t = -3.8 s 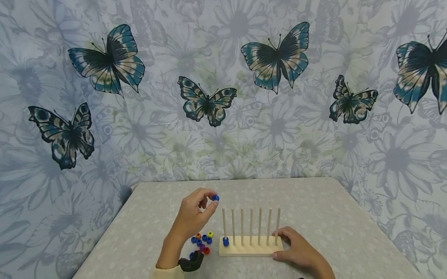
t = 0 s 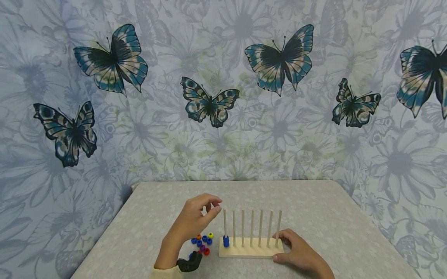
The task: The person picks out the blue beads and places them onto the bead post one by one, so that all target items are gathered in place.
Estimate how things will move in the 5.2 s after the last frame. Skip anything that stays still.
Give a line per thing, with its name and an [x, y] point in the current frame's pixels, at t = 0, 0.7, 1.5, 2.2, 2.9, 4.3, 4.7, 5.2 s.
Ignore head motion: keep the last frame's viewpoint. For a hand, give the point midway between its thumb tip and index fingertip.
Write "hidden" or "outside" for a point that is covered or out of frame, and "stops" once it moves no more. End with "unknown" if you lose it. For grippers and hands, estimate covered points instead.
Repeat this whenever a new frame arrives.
left hand: [216, 205] [203, 203] [194, 208] [190, 214] [189, 227] [189, 240] stops

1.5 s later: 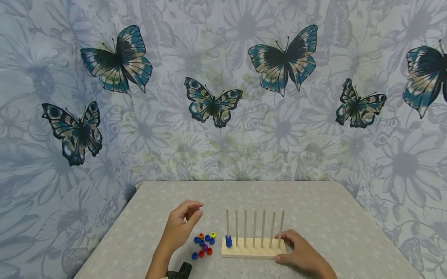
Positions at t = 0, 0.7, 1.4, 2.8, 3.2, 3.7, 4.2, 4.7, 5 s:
left hand: [197, 207] [193, 213] [191, 226] [191, 239] [192, 240] [192, 240] [192, 240] [191, 238] [192, 234]

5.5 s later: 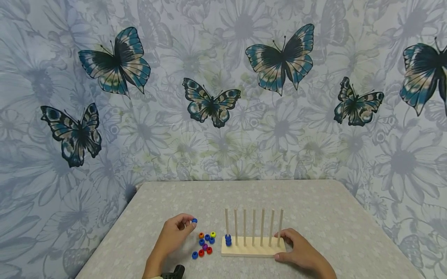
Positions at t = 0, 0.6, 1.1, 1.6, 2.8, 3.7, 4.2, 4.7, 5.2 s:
blue bead: [194, 221] [197, 215] [202, 212] [209, 209] [221, 202] [224, 205] [226, 206] stops
left hand: [191, 221] [193, 216] [198, 213] [205, 211] [217, 205] [220, 207] stops

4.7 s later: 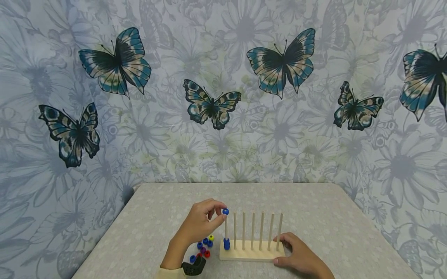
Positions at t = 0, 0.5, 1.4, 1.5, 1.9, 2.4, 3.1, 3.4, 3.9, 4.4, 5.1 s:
blue bead: [226, 212] [225, 212] [227, 237] stops
left hand: [222, 212] [221, 213] [217, 211] [215, 212] [204, 216] [196, 222] [189, 228] [187, 229] [189, 235] [191, 239] [194, 242]

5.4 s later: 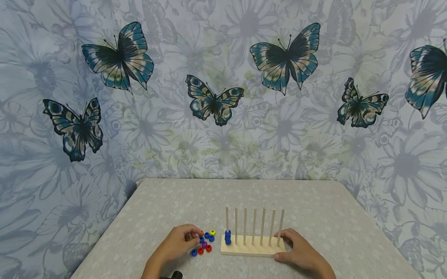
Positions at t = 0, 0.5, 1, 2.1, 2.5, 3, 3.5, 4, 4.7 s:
blue bead: [202, 240] [202, 240] [202, 240] [203, 239] [202, 239] [202, 237] [201, 233] [198, 228] [201, 219]
left hand: [196, 237] [198, 239] [198, 239] [198, 240] [198, 240] [197, 237] [195, 233] [193, 228] [195, 219]

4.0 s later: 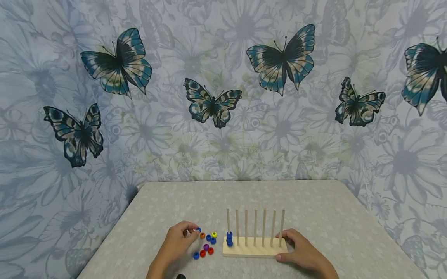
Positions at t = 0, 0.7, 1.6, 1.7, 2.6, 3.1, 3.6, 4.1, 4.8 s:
blue bead: [198, 230] [201, 220] [211, 206] [212, 205] [220, 202] [220, 201] [223, 203] [225, 204] [227, 206]
left hand: [194, 230] [196, 221] [205, 207] [206, 206] [215, 203] [215, 203] [218, 204] [220, 206] [221, 208]

